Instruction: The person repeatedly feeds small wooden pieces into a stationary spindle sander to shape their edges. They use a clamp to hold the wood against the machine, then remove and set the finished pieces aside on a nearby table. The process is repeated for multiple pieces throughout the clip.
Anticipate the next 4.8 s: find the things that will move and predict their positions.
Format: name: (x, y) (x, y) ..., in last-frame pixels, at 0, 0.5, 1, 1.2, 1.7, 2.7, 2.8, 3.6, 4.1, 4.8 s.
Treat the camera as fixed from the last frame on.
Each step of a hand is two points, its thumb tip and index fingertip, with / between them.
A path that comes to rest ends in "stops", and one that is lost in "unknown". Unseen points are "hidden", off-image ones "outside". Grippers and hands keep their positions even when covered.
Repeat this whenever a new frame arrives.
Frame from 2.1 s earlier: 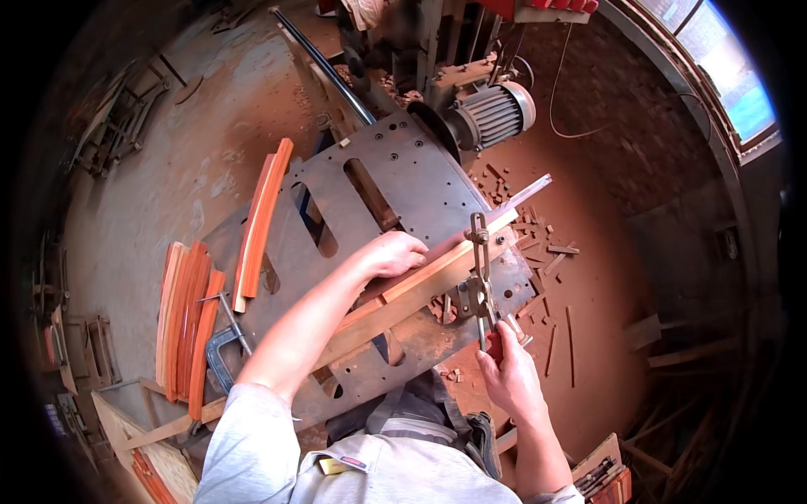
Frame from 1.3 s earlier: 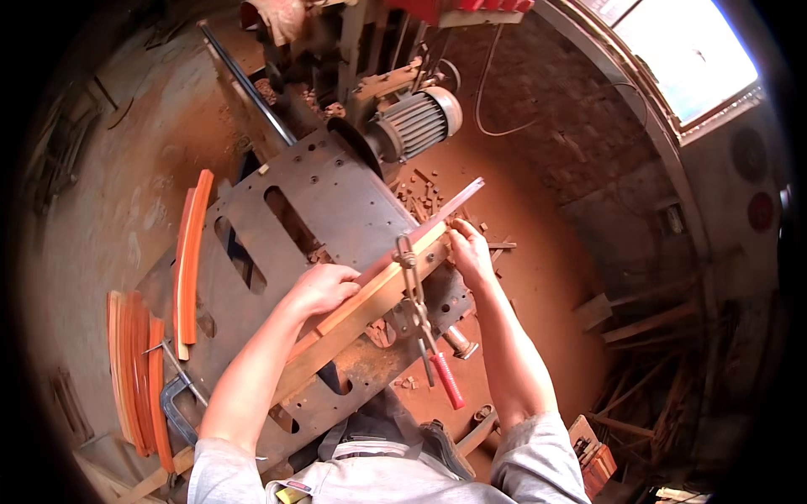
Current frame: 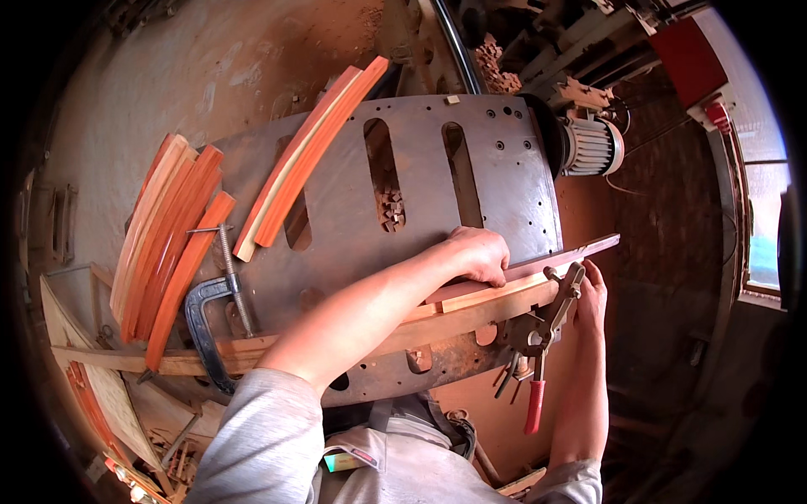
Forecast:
metal sliding table: (372, 239) (372, 239) (372, 239) (372, 239) (372, 239) (383, 211) (381, 211) (371, 190) (369, 185) (378, 173)
red-handled toggle clamp: (547, 338) (547, 338) (547, 338) (547, 338) (528, 318) (519, 303) (519, 303) (505, 294) (500, 289) (515, 263)
pale curved wood piece: (507, 290) (512, 286) (496, 279) (504, 274) (508, 270) (513, 248) (512, 249) (501, 243) (489, 244) (497, 225)
dark reddish-brown curved wood piece: (520, 271) (524, 266) (519, 264) (519, 260) (532, 254) (547, 235) (546, 235) (531, 232) (490, 234) (495, 217)
left hand: (497, 287)/(498, 271) (498, 283)/(498, 271) (494, 277)/(489, 261) (489, 274)/(485, 258) (484, 273)/(479, 259) (473, 289)/(493, 253) (472, 288)/(493, 252) (460, 279)/(481, 244) (459, 278)/(470, 243) (469, 257)/(485, 225)
right hand: (579, 271)/(578, 261) (578, 268)/(579, 258) (570, 262)/(573, 253) (568, 286)/(577, 273) (498, 361)/(494, 357) (493, 342)/(488, 339) (492, 342)/(488, 338) (479, 333)/(475, 326) (472, 323)/(464, 318) (488, 305)/(482, 299)

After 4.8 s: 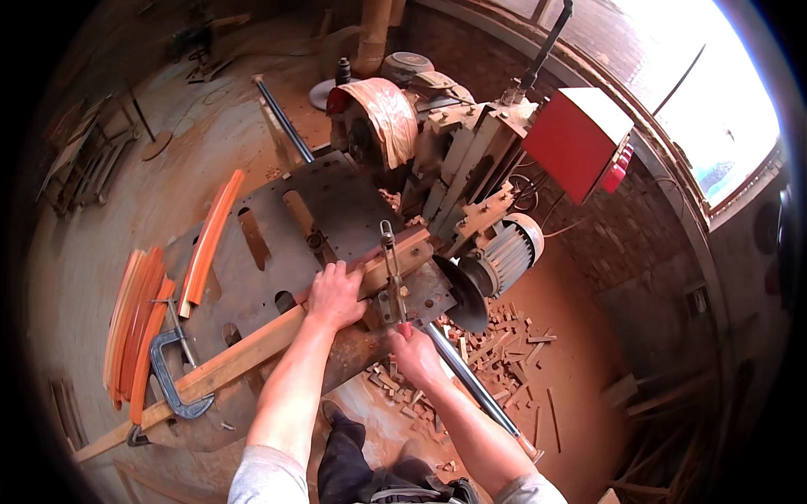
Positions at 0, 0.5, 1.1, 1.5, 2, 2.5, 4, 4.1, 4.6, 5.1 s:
metal sliding table: (300, 280) (264, 234) (245, 187) (240, 162) (234, 146) (223, 128) (207, 134) (204, 145) (233, 198) (262, 299)
red-handled toggle clamp: (396, 285) (354, 226) (317, 174) (292, 153) (279, 136) (266, 115) (267, 122) (268, 130) (310, 181) (385, 289)
pale curved wood piece: (372, 265) (325, 198) (293, 151) (284, 132) (270, 121) (257, 104) (184, 142) (179, 158) (185, 237) (183, 360)
dark reddish-brown curved wood piece: (366, 258) (331, 208) (303, 168) (288, 146) (273, 134) (265, 119) (182, 156) (177, 173) (181, 238) (176, 349)
left hand: (363, 301)/(361, 267) (326, 246)/(323, 214) (298, 201)/(298, 174) (276, 177)/(278, 153) (267, 159)/(268, 139) (259, 133)/(257, 125) (178, 179)/(180, 167) (176, 196)/(180, 184) (174, 285)/(183, 262) (182, 406)/(188, 367)
right hand: (392, 331)/(395, 337) (347, 267)/(355, 279) (311, 211)/(319, 228) (284, 181)/(290, 193) (271, 162)/(278, 173) (261, 138)/(270, 145) (267, 144)/(269, 148) (270, 151)/(272, 156) (308, 211)/(313, 222) (391, 322)/(395, 334)

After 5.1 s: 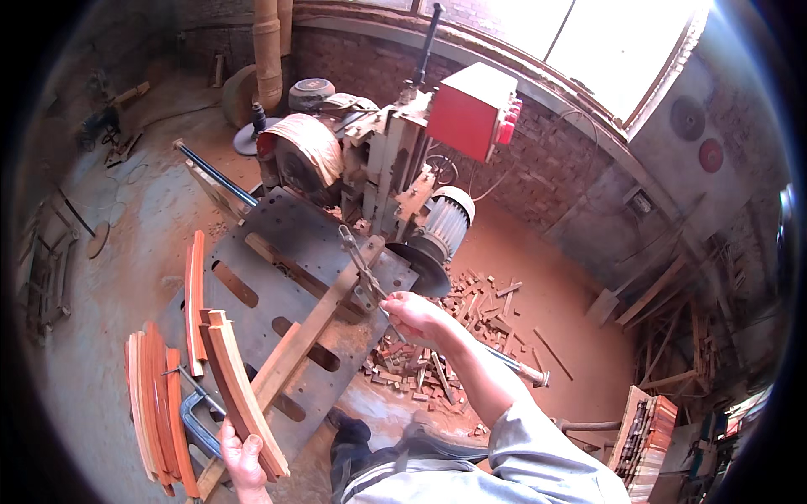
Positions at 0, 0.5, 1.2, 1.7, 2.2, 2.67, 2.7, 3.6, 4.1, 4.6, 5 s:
metal sliding table: (280, 321) (346, 353) (386, 396) stops
red-handled toggle clamp: (371, 280) (461, 333) hidden hidden hidden hidden hidden (525, 373) (515, 368) (510, 367) (509, 366)
pale curved wood piece: (247, 396) (435, 395) (624, 360) (673, 470) outside (670, 497) (670, 497) hidden hidden hidden hidden
dark reddish-brown curved wood piece: (230, 393) (433, 397) (602, 354) (617, 329) (624, 307) (588, 337) (585, 339) (446, 415) (467, 358) stops
orange curved wood piece: (198, 295) (198, 295) (198, 295) (198, 295) (198, 295) (198, 295) (198, 295) (198, 295) (198, 295) (198, 295) (308, 382)
left hand: (258, 436)/(242, 405) (421, 431)/(400, 403) (573, 396)/(567, 369) (590, 363)/(582, 345) (593, 358)/(583, 328) (610, 365)/(606, 343) (610, 365)/(605, 346) (414, 455)/(398, 449) (448, 374)/(445, 370) (446, 379)/(442, 373) (321, 420)/(301, 416)
right hand: (381, 303)/(387, 311) (450, 368)/(455, 370) (602, 372)/(602, 358) (665, 470)/(658, 475) outside (650, 444)/(649, 441) (646, 431)/(646, 426) (553, 414)/(552, 384) (529, 416)/(530, 387) (530, 404)/(529, 384) (534, 385)/(535, 365)

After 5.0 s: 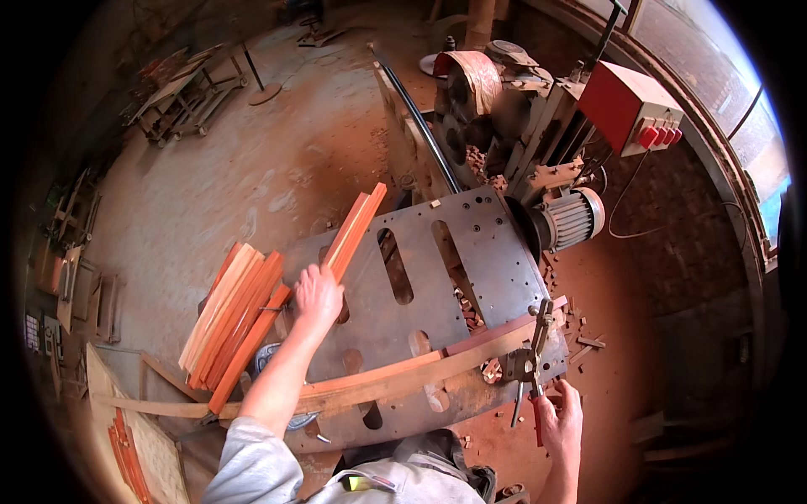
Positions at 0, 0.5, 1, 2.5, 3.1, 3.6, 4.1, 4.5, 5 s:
metal sliding table: (406, 318) (406, 318) (406, 318) (406, 318) (423, 312) (419, 301) (415, 290) (413, 287) (412, 276)
red-handled toggle clamp: (535, 363) (531, 358) (538, 362) (528, 351) (525, 357) (506, 341) (506, 335) (508, 329) (513, 315)
dark reddish-brown curved wood piece: (507, 328) (507, 328) (507, 328) (506, 324) (507, 328) (504, 317) (501, 315) (497, 313) (495, 308)
orange curved wood piece: (353, 239) (426, 289) (512, 311) (513, 316) (506, 320) (515, 309) (508, 312) (502, 314) (497, 309)
left hand: (342, 288)/(328, 272) (372, 317)/(380, 323) (452, 326)/(447, 318) (478, 342)/(473, 320) (481, 363)/(483, 328) (470, 350)/(473, 317) (467, 344)/(472, 313) (469, 339)/(474, 313) (470, 330)/(473, 307)
right hand: (539, 401)/(556, 384) (515, 405)/(536, 378) (510, 413)/(538, 386) (519, 385)/(552, 357) (505, 401)/(506, 403) (493, 387)/(495, 383) (492, 380)/(494, 374) (495, 373)/(494, 364) (498, 359)/(496, 358)

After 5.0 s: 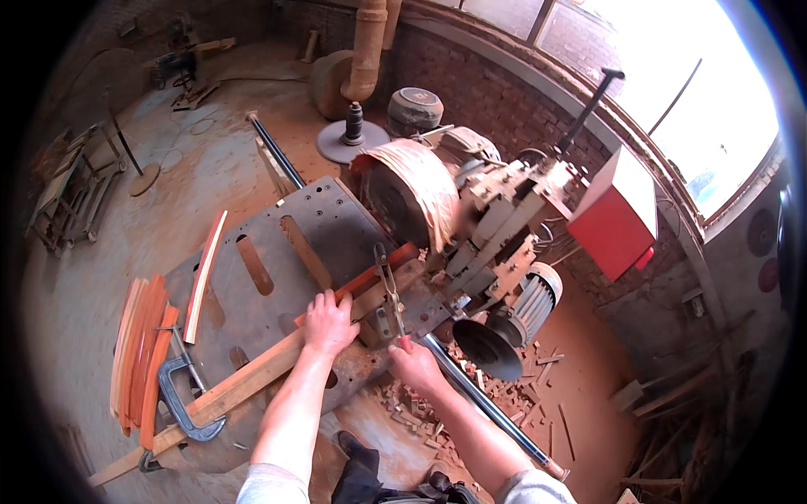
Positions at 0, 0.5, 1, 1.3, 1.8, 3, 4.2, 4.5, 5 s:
metal sliding table: (300, 300) (264, 287) (243, 243) (241, 234) (226, 213) (217, 209) (379, 419) (450, 477) outside
red-handled toggle clamp: (395, 302) (359, 271) (308, 225) (298, 214) (277, 189) (268, 184) (488, 401) (543, 446) hidden
dark reddish-brown curved wood piece: (364, 289) (329, 262) (296, 216) (288, 209) (268, 190) (195, 226) outside outside (627, 491)
orange curved wood piece: (359, 281) (325, 258) (295, 214) (286, 206) (266, 189) (190, 232) outside outside (613, 476)
left hand: (353, 326)/(347, 298) (325, 298)/(317, 269) (284, 252)/(279, 226) (275, 243)/(271, 218) (261, 215)/(256, 199) (182, 247)/(196, 241) outside outside outside/(597, 492)
right hand: (391, 349)/(395, 355) (360, 314)/(370, 328) (302, 259)/(309, 269) (291, 248)/(300, 257) (273, 221)/(285, 224) (273, 209)/(275, 213) (482, 419)/(481, 420) (525, 464)/(522, 465) outside/(623, 493)

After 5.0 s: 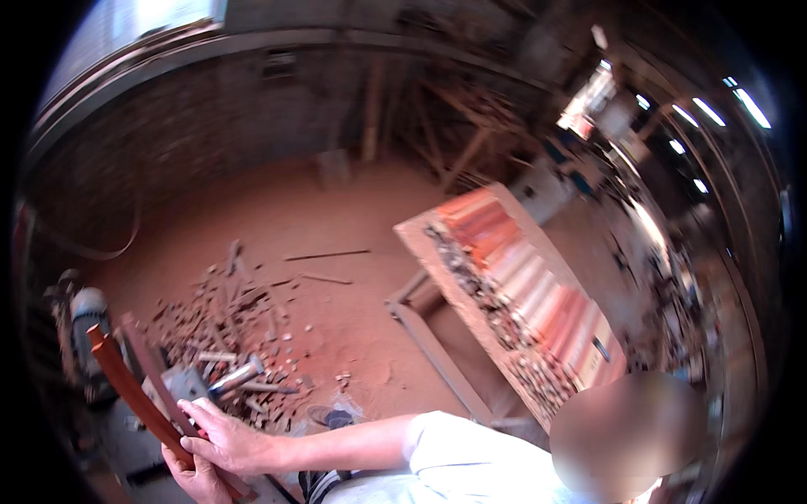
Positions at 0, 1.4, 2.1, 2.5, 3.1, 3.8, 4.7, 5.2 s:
red-handled toggle clamp: hidden hidden hidden hidden (147, 445) (161, 436) (180, 420) (160, 443)
dark reddish-brown curved wood piece: (174, 406) (563, 318) (568, 316) hidden hidden hidden hidden hidden
orange curved wood piece: (145, 409) (166, 292) (167, 297) (171, 329) (175, 483) (164, 448) (171, 446) (171, 446)
left hand: (194, 443)/(174, 425) (187, 359)/(176, 356) (185, 365)/(179, 362) (182, 368)/(192, 369) (190, 498)/(142, 477) (182, 465)/(186, 461) (189, 479)/(188, 473) outside
right hand: (185, 437)/(181, 407) (567, 315)/(577, 316) (571, 312)/(583, 311) (535, 280)/(554, 268) (269, 448)/(242, 440) (210, 460)/(191, 431) (206, 420)/(194, 401) (174, 443)/(152, 427)

